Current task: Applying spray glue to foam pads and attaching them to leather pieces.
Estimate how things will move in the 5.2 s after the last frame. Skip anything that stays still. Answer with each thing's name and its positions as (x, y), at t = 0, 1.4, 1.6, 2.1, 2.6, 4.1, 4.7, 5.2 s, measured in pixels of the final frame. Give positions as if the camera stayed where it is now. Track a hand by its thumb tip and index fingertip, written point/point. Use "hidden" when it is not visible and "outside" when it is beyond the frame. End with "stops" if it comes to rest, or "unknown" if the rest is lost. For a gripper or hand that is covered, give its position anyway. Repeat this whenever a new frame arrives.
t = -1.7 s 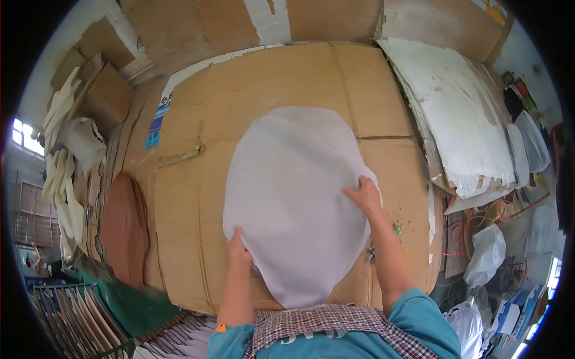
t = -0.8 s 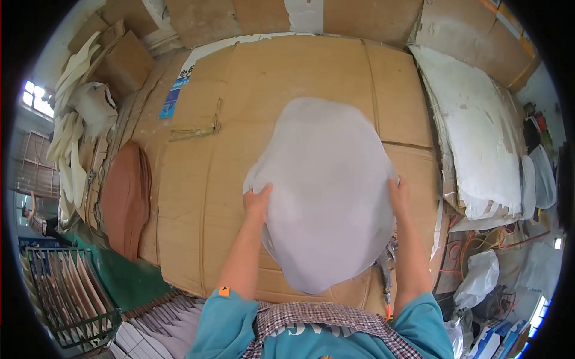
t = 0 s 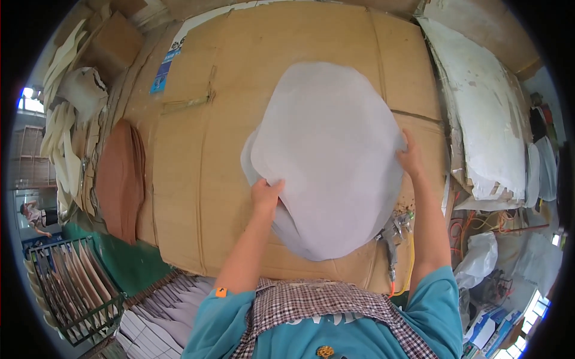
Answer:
bunch of brown leather sheets with white backing: (119, 180) (119, 180) (119, 180) (119, 178) (119, 172) (117, 188) (151, 203) (216, 226)
left hand: (283, 181)/(278, 178) (149, 203)/(137, 203) (144, 202)/(122, 194) (140, 204)/(123, 191) (129, 194)/(119, 189) (111, 195)/(111, 189) (98, 215)/(103, 192) (88, 230)/(101, 185)
right hand: (399, 152)/(404, 130) (325, 185)/(322, 168) (330, 181)/(327, 165) (282, 173)/(273, 159) (235, 180)/(228, 172) (180, 201)/(183, 200) (208, 229)/(201, 235) (344, 219)/(318, 218)

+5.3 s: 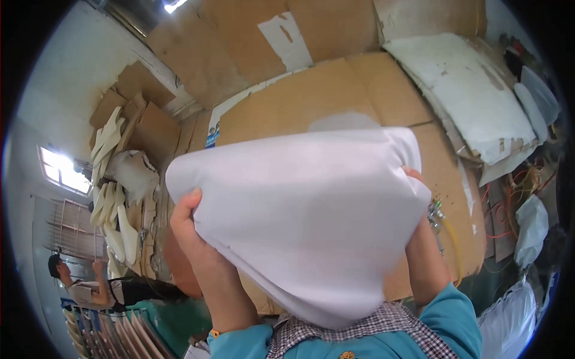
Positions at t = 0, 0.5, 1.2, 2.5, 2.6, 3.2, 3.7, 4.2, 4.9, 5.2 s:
bunch of brown leather sheets with white backing: (301, 215) (334, 144) (359, 185) (366, 192) (358, 195) (360, 195) (363, 195) (360, 199) stops
metal glue spray gun: (436, 217) (436, 217) (436, 217) (436, 217) (436, 217) (436, 217) (431, 223) (479, 280) (484, 334) (473, 342)
single brown leather sheet with white backing: hidden hidden (358, 185) (367, 190) (358, 194) (360, 192) (362, 194) (361, 201) stops
left hand: (195, 194)/(207, 175) (207, 171)/(236, 150) (335, 213)/(334, 212) (346, 238)/(351, 243) (338, 243)/(344, 247) (354, 259)/(355, 258) (360, 261)/(368, 257) (331, 269)/(332, 270) (304, 271)/(306, 270) (303, 270)/(304, 269)
right hand: (403, 172)/(386, 171) (451, 123)/(435, 112) (399, 200)/(407, 194) (408, 221)/(410, 223) (410, 207)/(419, 200) (393, 199)/(392, 179) (435, 236)/(434, 212) (473, 292)/(475, 263) (473, 341)/(490, 310) (462, 352)/(475, 322)

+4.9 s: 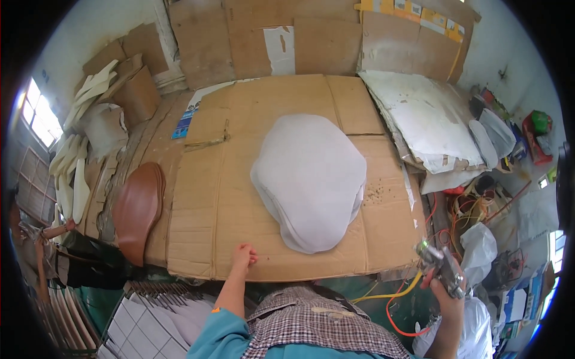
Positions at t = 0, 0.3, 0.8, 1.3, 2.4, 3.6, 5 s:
metal glue spray gun: (441, 267) (433, 275) (428, 293) (438, 287) (439, 296) (447, 287) (448, 264)
left hand: (249, 245)/(250, 245) (248, 244)/(249, 244) (250, 245)/(251, 244) (253, 237)/(254, 236) (299, 226)/(287, 220) (302, 224)/(299, 226) (322, 229)/(322, 228)
right hand: (432, 281)/(440, 254) (423, 293)/(428, 266) (421, 307)/(425, 278) (430, 298)/(436, 271) (433, 307)/(439, 280) (440, 301)/(447, 276) (444, 274)/(442, 266)

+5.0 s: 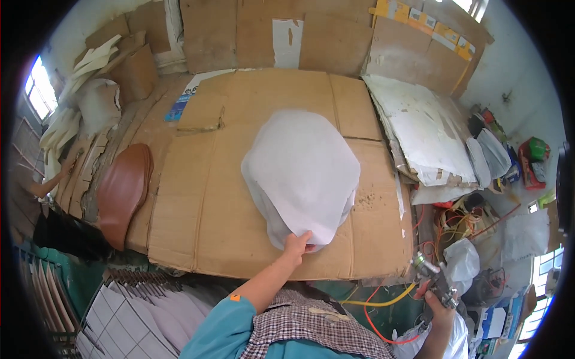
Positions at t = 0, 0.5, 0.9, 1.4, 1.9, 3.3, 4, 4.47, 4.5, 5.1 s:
metal glue spray gun: (436, 279) (432, 281) (437, 270) (429, 287) (440, 295) (434, 274) (420, 289) (438, 280) (437, 283) (435, 244)
single brown leather sheet with white backing: (303, 177) (207, 166) (120, 236) (154, 236) (169, 269) (150, 257) (145, 251) (147, 254) (147, 255) (160, 227)
left hand: (310, 230)/(309, 229) (101, 181)/(110, 142) (52, 252)/(40, 213) (56, 278)/(40, 231) (81, 340)/(47, 263) (93, 274)/(80, 210) (91, 258)/(83, 200) (87, 260)/(80, 203) (86, 260)/(79, 203) (79, 243)/(77, 201)
right hand: (431, 290)/(430, 281) (431, 294)/(430, 266) (432, 286)/(437, 262) (420, 307)/(427, 278) (431, 310)/(438, 284) (426, 290)/(430, 271) (410, 307)/(416, 276) (430, 293)/(438, 270) (429, 296)/(437, 273) (425, 256)/(428, 237)

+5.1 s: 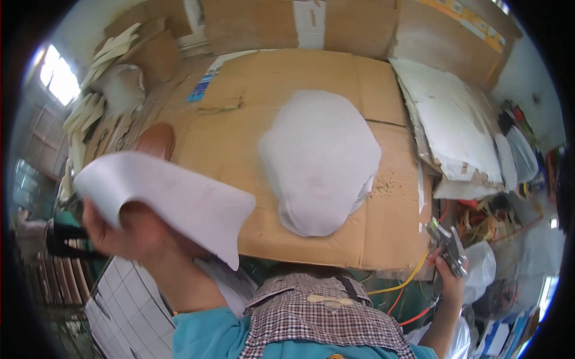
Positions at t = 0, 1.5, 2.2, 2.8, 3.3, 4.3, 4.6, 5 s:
metal glue spray gun: (448, 247) hidden hidden (370, 224) (370, 224) (370, 224) (370, 224) hidden
single brown leather sheet with white backing: (166, 197) outside outside stops
single brown leather sheet with white backing: (321, 161) (321, 161) (321, 161) (321, 161) (321, 164) (318, 183) (303, 189) (259, 264)

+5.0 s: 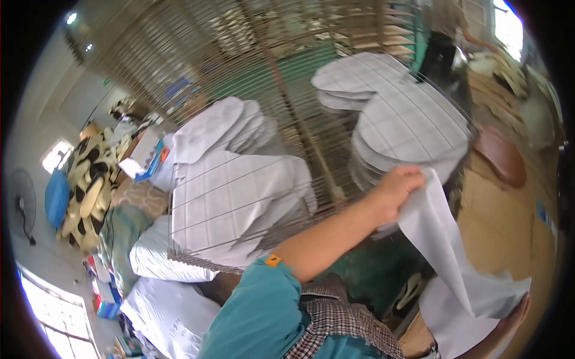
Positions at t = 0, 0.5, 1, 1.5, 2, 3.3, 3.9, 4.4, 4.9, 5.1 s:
single brown leather sheet with white backing: (454, 256) (197, 178) (224, 200) (241, 203) (228, 202) hidden hidden hidden hidden hidden
left hand: (423, 180)/(425, 175) (154, 174)/(158, 171) (181, 196)/(185, 195) (173, 198)/(176, 200) (174, 199)/(173, 201) (462, 319)/(472, 317) (489, 315)/(502, 305) (475, 232)/(481, 218) (475, 243)/(482, 233) (473, 246)/(480, 236)
right hand: (527, 296)/(526, 290) (323, 187)/(325, 187) (307, 196)/(309, 187) (309, 203)/(313, 188) (317, 207)/(321, 192) outside outside outside outside outside

